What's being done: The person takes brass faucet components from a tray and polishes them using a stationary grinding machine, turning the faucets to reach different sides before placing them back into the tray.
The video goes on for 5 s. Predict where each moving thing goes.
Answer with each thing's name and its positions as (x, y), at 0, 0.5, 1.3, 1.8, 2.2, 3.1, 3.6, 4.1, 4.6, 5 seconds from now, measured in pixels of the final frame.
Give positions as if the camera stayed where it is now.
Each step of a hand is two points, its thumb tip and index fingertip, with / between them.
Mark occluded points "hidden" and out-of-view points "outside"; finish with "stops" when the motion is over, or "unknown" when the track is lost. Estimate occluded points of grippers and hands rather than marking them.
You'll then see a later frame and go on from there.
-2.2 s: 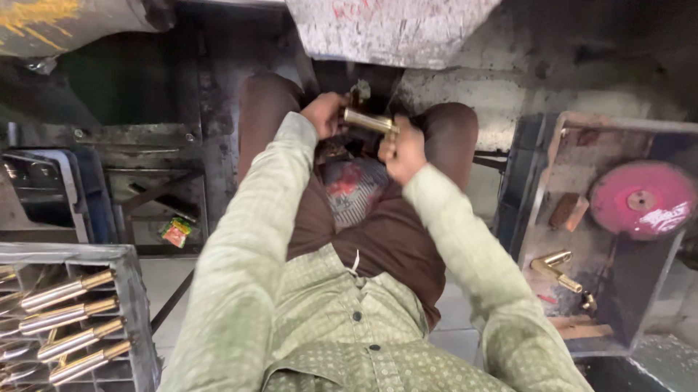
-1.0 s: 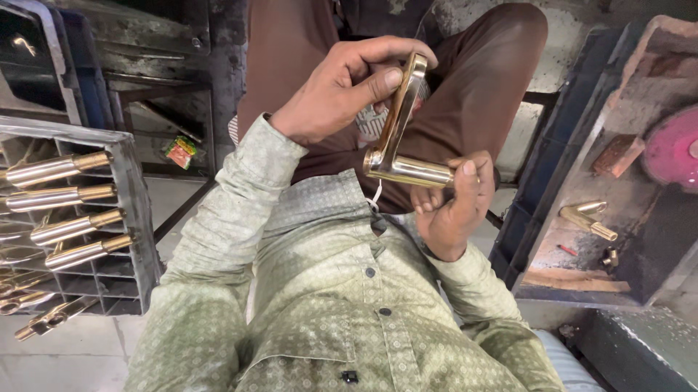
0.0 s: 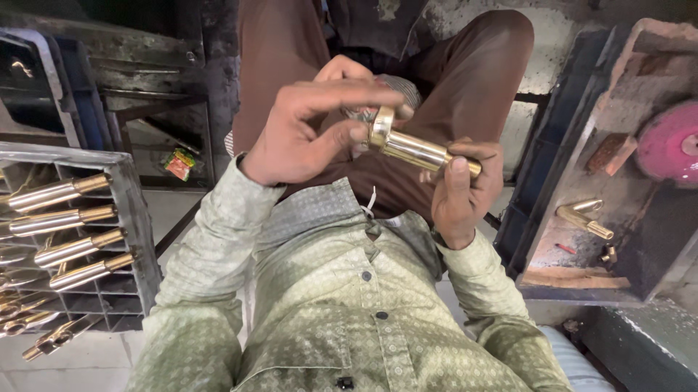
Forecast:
L-shaped brass faucet component: (404, 146) (416, 138) (437, 134) (448, 145) (448, 140) (432, 120) (387, 182) (365, 177) (375, 178) (397, 171)
left hand: (370, 138)/(393, 98) (367, 212)/(382, 159) (364, 202)/(357, 158) (369, 199)/(364, 165) (367, 195)/(360, 163) (363, 171)/(354, 143) (376, 90)/(333, 117) (363, 77)/(343, 105) (368, 114)/(386, 114) (322, 125)/(367, 111)
right hand: (461, 160)/(459, 149) (480, 173)/(492, 155) (469, 196)/(496, 199) (480, 213)/(501, 214) (475, 205)/(502, 207) (459, 184)/(486, 179) (475, 153)/(456, 166) (448, 185)/(444, 180) (378, 239)/(407, 234) (375, 221)/(378, 242)

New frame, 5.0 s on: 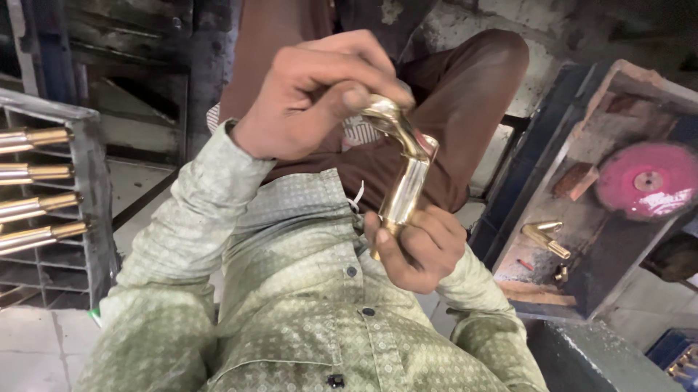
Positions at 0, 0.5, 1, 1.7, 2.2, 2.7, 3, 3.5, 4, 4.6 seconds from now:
L-shaped brass faucet component: (411, 163) (425, 157) (420, 169) (366, 180) (364, 181) (398, 142) (406, 137) (429, 139) (400, 110) (333, 164)
left hand: (357, 103)/(395, 99) (338, 108)/(370, 102) (372, 147)/(397, 121) (412, 113)/(393, 103) (400, 90)/(375, 96) (382, 60)/(367, 88) (382, 62)/(368, 92) (371, 66)/(374, 106) (388, 149)/(396, 144) (365, 162)/(376, 118)
right hand: (373, 213)/(378, 233) (370, 204)/(375, 233) (368, 207)/(386, 229) (449, 230)/(456, 207) (466, 200)/(452, 190) (452, 150)/(433, 159) (438, 150)/(412, 161) (433, 164)/(434, 185) (446, 130)/(420, 138) (371, 130)/(388, 139)

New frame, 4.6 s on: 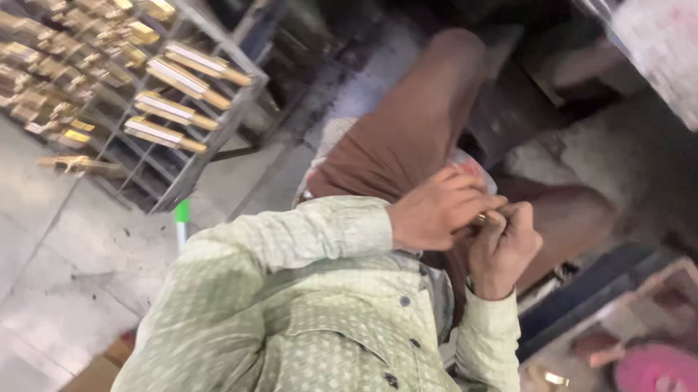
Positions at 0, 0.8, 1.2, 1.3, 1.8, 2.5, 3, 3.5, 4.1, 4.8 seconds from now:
L-shaped brass faucet component: (480, 219) (358, 131) (112, 189) (96, 190) (116, 160) (135, 143) (181, 155) stops
L-shaped brass faucet component: (549, 379) (549, 379) (549, 379) (549, 379) (549, 379) (549, 379) (549, 379) (549, 379) outside (544, 233)
left hand: (468, 228)/(503, 200) (354, 150)/(345, 115) (127, 203)/(145, 173) (132, 209)/(148, 184) (156, 187)/(168, 166) (172, 186)/(181, 151) (322, 164)/(328, 160) (470, 186)/(472, 177) (486, 183)/(490, 174) (538, 214)/(553, 214)
right hand: (494, 207)/(496, 221) (522, 174)/(518, 161) (544, 161)/(532, 163) (543, 160)/(532, 163) (540, 162)/(528, 165) (527, 155)/(514, 159) (493, 193)/(484, 208) (623, 345)/(630, 356) outside (606, 281)/(609, 262)

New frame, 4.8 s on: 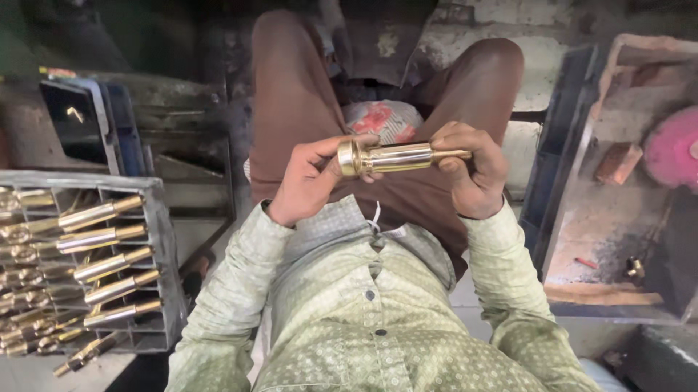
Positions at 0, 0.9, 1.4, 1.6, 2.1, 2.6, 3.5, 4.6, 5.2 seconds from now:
L-shaped brass faucet component: (384, 159) (394, 207) (399, 222) (399, 220) (395, 221) (395, 217) (395, 213) (389, 214) (401, 214)
left hand: (353, 155)/(374, 139) (380, 227)/(377, 179) (392, 248)/(387, 188) (392, 249)/(386, 189) (391, 249)/(384, 190) (381, 241)/(381, 191) (378, 238)/(387, 189) (381, 241)/(399, 209) (376, 237)/(395, 188)
right hand: (442, 167)/(441, 144) (448, 162)/(437, 135) (430, 169)/(413, 147) (430, 169)/(411, 147) (422, 164)/(405, 143) (417, 165)/(399, 137) (413, 160)/(389, 133) (404, 158)/(393, 129) (414, 156)/(389, 133)

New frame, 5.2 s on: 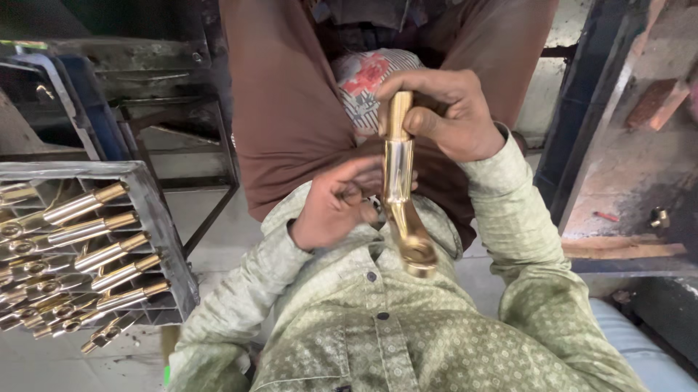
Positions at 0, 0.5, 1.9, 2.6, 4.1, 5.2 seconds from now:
L-shaped brass faucet component: (399, 191) (369, 172) (368, 196) (370, 194) (365, 194) (373, 193)
left hand: (373, 215)/(393, 159) (340, 139)/(371, 124) (335, 87)/(374, 62) (341, 88)/(372, 62) (333, 86)/(368, 68) unknown
right hand: (411, 122)/(381, 96) (412, 134)/(405, 76) (380, 224)/(402, 181) (391, 222)/(409, 178) (353, 226)/(384, 190) (369, 221)/(393, 185)

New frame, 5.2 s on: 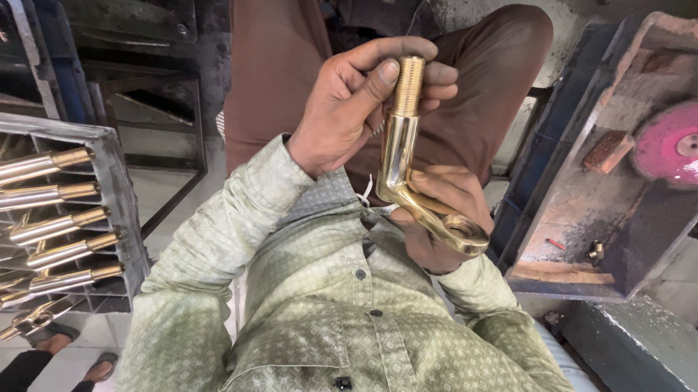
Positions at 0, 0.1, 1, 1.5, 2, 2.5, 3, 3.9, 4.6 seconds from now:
L-shaped brass faucet component: (398, 180) (398, 179) (401, 178) (452, 103) outside outside outside hidden (407, 106)
right hand: (388, 208)/(422, 175) (388, 207)/(421, 176) (394, 209)/(423, 175) (496, 106)/(507, 64) outside outside outside (434, 7)/outside (437, 118)/(462, 100)

